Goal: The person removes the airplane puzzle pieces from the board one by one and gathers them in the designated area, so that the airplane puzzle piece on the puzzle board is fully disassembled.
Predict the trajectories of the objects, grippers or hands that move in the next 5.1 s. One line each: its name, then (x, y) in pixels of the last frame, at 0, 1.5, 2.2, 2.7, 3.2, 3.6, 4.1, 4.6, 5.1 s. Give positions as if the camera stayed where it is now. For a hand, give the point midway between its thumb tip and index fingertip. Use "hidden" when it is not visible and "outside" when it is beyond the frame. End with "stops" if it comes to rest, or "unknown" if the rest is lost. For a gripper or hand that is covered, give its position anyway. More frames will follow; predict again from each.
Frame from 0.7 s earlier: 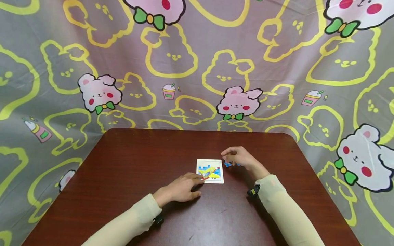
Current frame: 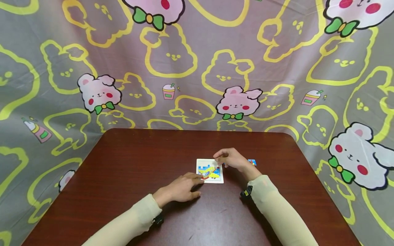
blue and yellow edge puzzle piece: (203, 169) (203, 169) (203, 169) (202, 169) (201, 169) (203, 168) (210, 166) (220, 166) (226, 168)
right hand: (215, 160) (204, 167) (203, 166) (203, 168) (203, 168) (206, 167) (211, 164) (221, 164) (227, 166)

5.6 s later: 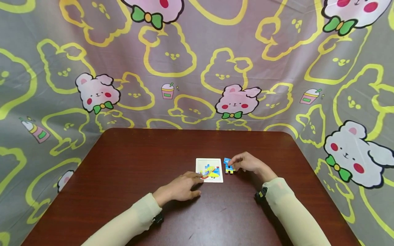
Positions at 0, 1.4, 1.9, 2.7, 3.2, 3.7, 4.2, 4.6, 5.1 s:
right hand: (231, 166) (225, 165) (217, 163) (211, 164) (209, 166) (209, 165) (209, 166) (209, 166) (213, 163)

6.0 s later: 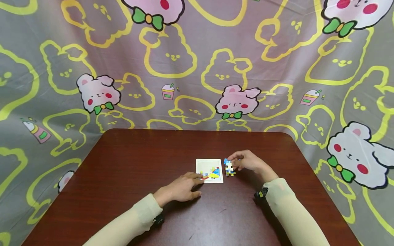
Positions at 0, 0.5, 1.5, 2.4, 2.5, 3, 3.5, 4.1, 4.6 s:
yellow and blue center puzzle piece: (229, 167) (237, 169) (242, 172) stops
right hand: (230, 162) (238, 164) (242, 166) (230, 163) (228, 163) (221, 163) (218, 166) (216, 167) (215, 167)

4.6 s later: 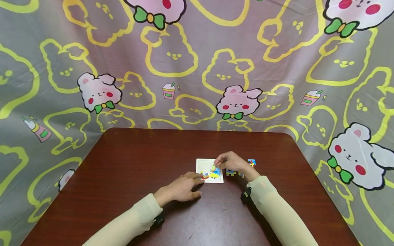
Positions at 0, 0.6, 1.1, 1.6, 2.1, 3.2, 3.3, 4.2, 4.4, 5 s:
mostly blue edge puzzle piece: (217, 169) (216, 169) (216, 169) (216, 168) (220, 168) (227, 168) (227, 168) (233, 168) (235, 168) (241, 169)
right hand: (216, 167) (216, 167) (216, 166) (216, 165) (220, 164) (228, 165) (228, 165) (235, 165) (236, 165) (242, 165)

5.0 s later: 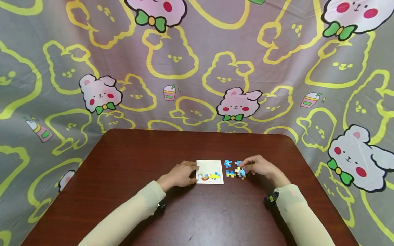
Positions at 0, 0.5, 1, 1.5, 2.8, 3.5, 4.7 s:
mostly blue edge puzzle piece: (241, 172) (247, 173) (252, 174) stops
right hand: (242, 168) (248, 170) (254, 171) (257, 171) (243, 166) (231, 167) (215, 168)

